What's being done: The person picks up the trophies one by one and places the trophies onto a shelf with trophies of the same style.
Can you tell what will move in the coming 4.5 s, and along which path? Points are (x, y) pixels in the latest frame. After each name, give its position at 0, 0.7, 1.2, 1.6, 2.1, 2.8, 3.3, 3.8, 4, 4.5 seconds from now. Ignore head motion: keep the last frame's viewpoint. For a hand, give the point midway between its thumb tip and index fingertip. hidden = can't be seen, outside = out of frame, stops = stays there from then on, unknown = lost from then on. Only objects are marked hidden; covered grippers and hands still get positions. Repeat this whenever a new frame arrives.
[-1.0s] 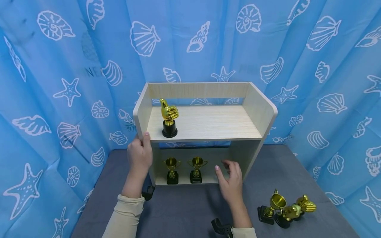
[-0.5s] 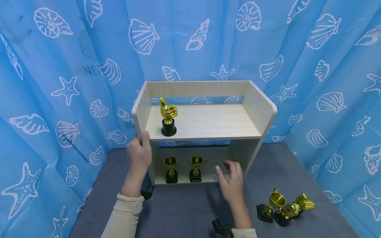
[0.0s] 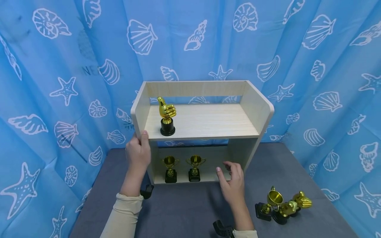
right hand: (224, 167) (227, 167) (229, 168) (231, 168) (233, 169) (241, 171) (250, 171) (257, 173) (258, 173) (264, 173)

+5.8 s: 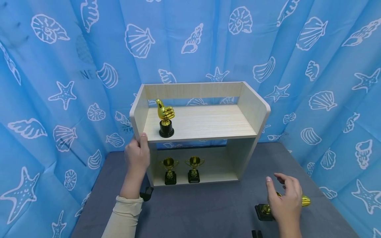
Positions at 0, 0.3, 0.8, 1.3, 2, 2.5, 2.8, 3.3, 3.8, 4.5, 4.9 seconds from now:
right hand: (276, 176) (276, 177) (279, 179) (277, 183) (278, 187) (275, 191) (273, 193) (272, 195) (272, 195) (270, 195) (269, 196)

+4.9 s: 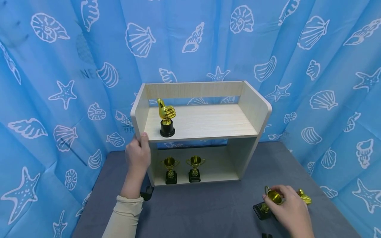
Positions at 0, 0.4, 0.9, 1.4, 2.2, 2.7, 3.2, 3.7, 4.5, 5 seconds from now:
gold cup trophy with black base: (267, 204) (265, 203) (261, 201) (255, 200) (247, 199) (246, 198) (246, 198) (246, 198) (245, 196) (243, 193)
right hand: (270, 195) (269, 195) (264, 192) (257, 190) (248, 190) (247, 189) (247, 188) (249, 189) (248, 187) (245, 184)

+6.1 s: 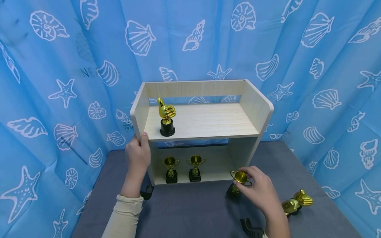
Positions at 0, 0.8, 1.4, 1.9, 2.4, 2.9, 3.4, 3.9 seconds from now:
gold cup trophy with black base: (237, 185) (233, 180) (230, 178) (229, 176) (227, 175) (225, 173) stops
right hand: (240, 177) (234, 173) (232, 171) (231, 169) (230, 168) (228, 166) stops

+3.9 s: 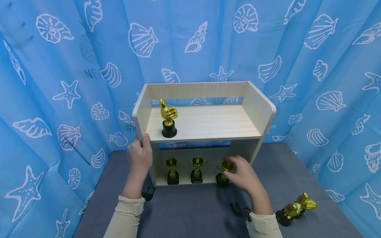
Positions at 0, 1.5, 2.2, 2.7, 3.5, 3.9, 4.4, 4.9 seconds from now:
right hand: (228, 166) (227, 160) (227, 160) (227, 159) (227, 159) (229, 159) (231, 158) (233, 159)

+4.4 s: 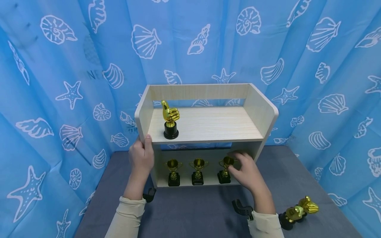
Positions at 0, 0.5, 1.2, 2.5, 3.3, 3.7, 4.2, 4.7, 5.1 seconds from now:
right hand: (233, 160) (235, 161) (237, 163) (245, 170) (251, 174) (253, 175) (254, 177) (256, 178) (257, 179)

